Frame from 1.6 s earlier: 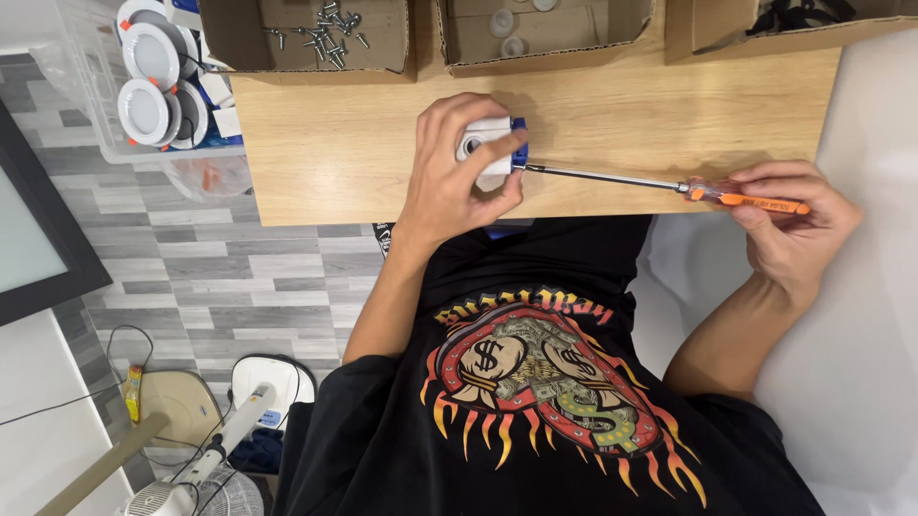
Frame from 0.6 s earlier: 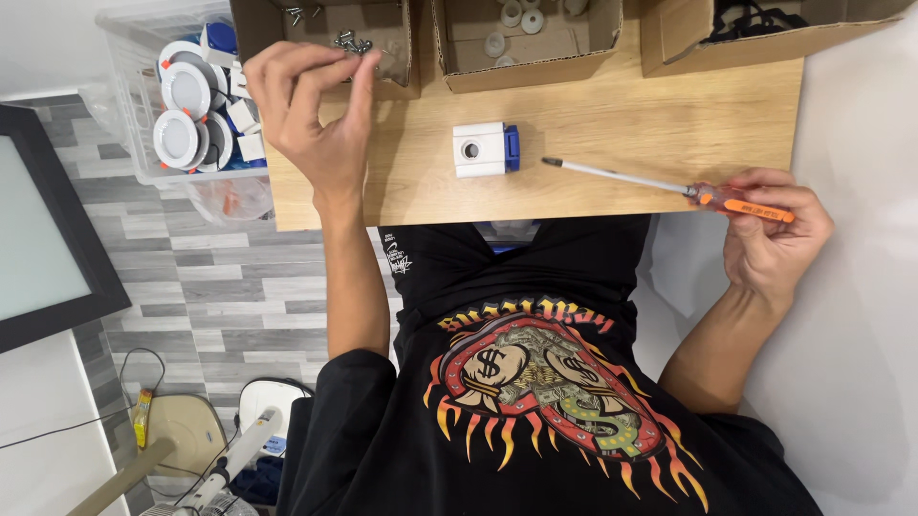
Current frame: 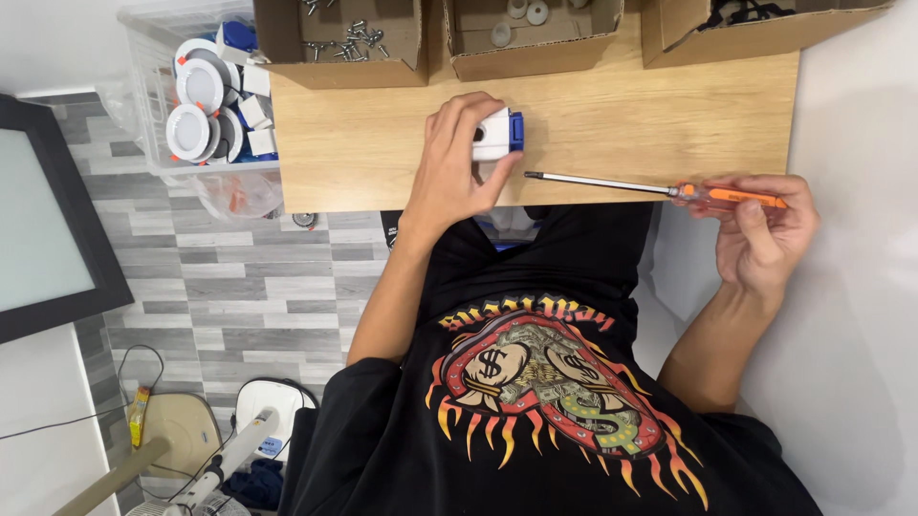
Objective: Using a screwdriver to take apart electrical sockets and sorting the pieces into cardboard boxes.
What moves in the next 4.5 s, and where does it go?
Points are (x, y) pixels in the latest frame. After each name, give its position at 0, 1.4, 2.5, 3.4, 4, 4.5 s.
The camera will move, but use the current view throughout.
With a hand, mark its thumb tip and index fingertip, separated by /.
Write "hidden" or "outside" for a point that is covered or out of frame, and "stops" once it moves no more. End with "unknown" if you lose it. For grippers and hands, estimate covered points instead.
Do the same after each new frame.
orange-handled screwdriver: (674, 191) (659, 192) (652, 202) stops
white and blue socket: (496, 135) (500, 154) stops
left hand: (520, 155)/(502, 108) (526, 172)/(515, 146) (514, 173)/(522, 144) stops
right hand: (745, 198)/(746, 187) (718, 185)/(704, 190) (698, 207)/(711, 191) (694, 205)/(707, 195) (690, 208)/(705, 198) (686, 211)/(701, 200)

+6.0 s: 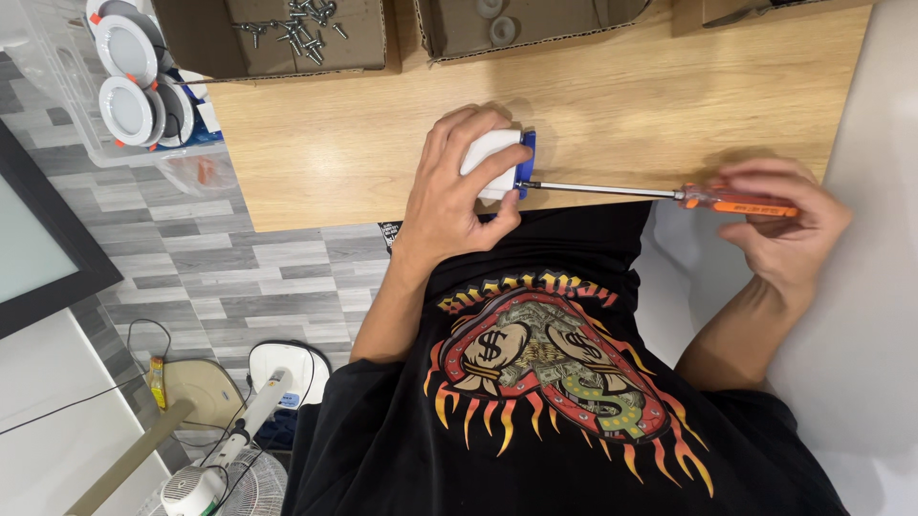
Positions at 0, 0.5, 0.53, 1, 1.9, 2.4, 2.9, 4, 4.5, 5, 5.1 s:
orange-handled screwdriver: (678, 195) (678, 197) (678, 198) (676, 195) (677, 194) (681, 195) (710, 189) (718, 173) (706, 180) (690, 181) (688, 181)
white and blue socket: (499, 162) (498, 163) (498, 162) (500, 163) (499, 162) (498, 162) (495, 166) (499, 167) (501, 141) stops
left hand: (515, 186)/(525, 154) (513, 184)/(525, 155) (512, 184)/(524, 154) (514, 183)/(525, 153) (515, 183)/(524, 154) (517, 180)/(524, 154) (514, 178)/(510, 172) (539, 198)/(508, 130) (525, 159)/(509, 152) (535, 174)/(526, 146) (534, 175)/(528, 147)
right hand: (730, 212)/(737, 184) (727, 203)/(741, 184) (725, 204)/(741, 184) (719, 203)/(736, 178) (731, 215)/(739, 166) (716, 212)/(744, 198) (749, 212)/(773, 203) (797, 189)/(801, 172) (788, 191)/(787, 178) (771, 191)/(773, 176) (769, 190)/(770, 176)

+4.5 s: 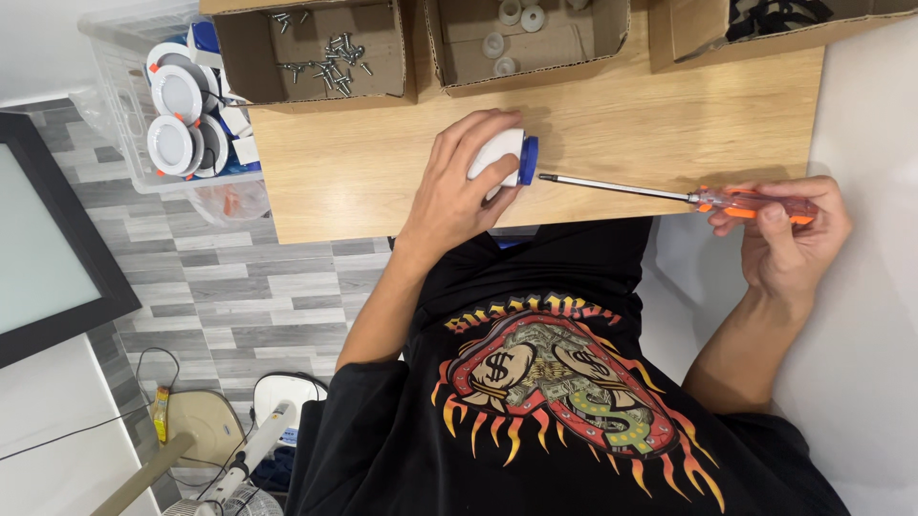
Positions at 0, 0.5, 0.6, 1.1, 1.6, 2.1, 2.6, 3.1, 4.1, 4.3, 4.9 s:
orange-handled screwdriver: (693, 198) (678, 199) (676, 199) (678, 203) (676, 205) (672, 204) stops
left hand: (525, 174)/(511, 167) (533, 185)/(525, 160) (533, 186)/(527, 161) (529, 186)/(532, 158) stops
right hand: (766, 205)/(766, 195) (751, 205)/(753, 193) (749, 204)/(750, 193) (751, 203)/(750, 194) (755, 195)/(734, 202) (724, 217)/(730, 197) (707, 220)/(721, 216) (711, 225)/(737, 199) (727, 210)/(718, 185) (722, 206)/(723, 193) (725, 202)/(728, 190)

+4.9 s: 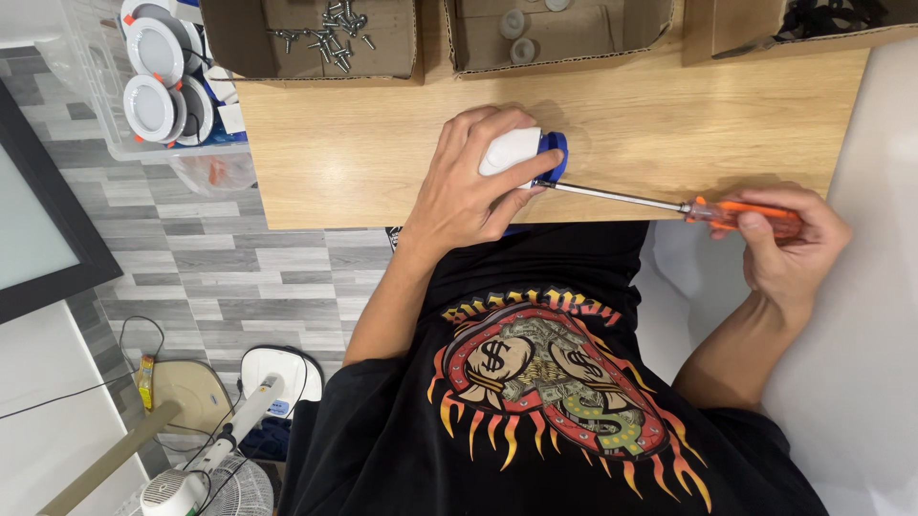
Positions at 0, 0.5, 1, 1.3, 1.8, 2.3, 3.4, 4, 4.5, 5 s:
orange-handled screwdriver: (684, 209) (685, 208) (689, 203) (691, 206) (692, 206) (694, 208) (693, 200) (712, 212) (730, 206) (719, 206)
left hand: (534, 181)/(557, 155) (536, 181)/(558, 155) (541, 181)/(561, 155) (543, 180)/(563, 153) (542, 180)/(561, 152) (537, 180)/(562, 150) (541, 175)/(562, 152) (562, 191)/(563, 180) (479, 159)/(489, 158) (376, 56)/(333, 73)
right hand: (746, 211)/(749, 197) (741, 221)/(745, 184) (739, 217)/(756, 186) (743, 213)/(757, 194) (745, 215)/(754, 197) (750, 214)/(756, 198) (771, 209)/(752, 190) (774, 226)/(778, 210) (797, 227)/(795, 207) (788, 228)/(783, 207)

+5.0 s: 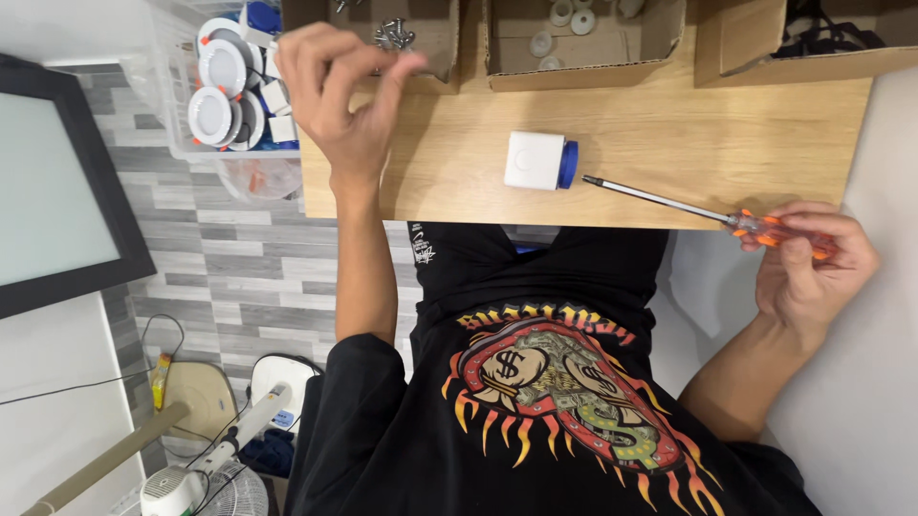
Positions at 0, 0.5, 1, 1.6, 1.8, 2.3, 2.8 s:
orange-handled screwdriver: (729, 219) (733, 210) (735, 198) (725, 210) (718, 211) (710, 210) (701, 218)
left hand: (423, 52)/(386, 64) (532, 163)/(469, 177) (572, 192)/(545, 134) (568, 178)/(559, 158) (565, 181)/(565, 163) (555, 176)/(575, 164) (546, 179)/(575, 165)
right hand: (794, 240)/(791, 222) (797, 235)/(798, 218) (806, 224)/(821, 208) (813, 219)/(814, 214) (802, 220)/(805, 216) (793, 211)/(783, 209) (767, 213)/(749, 227)

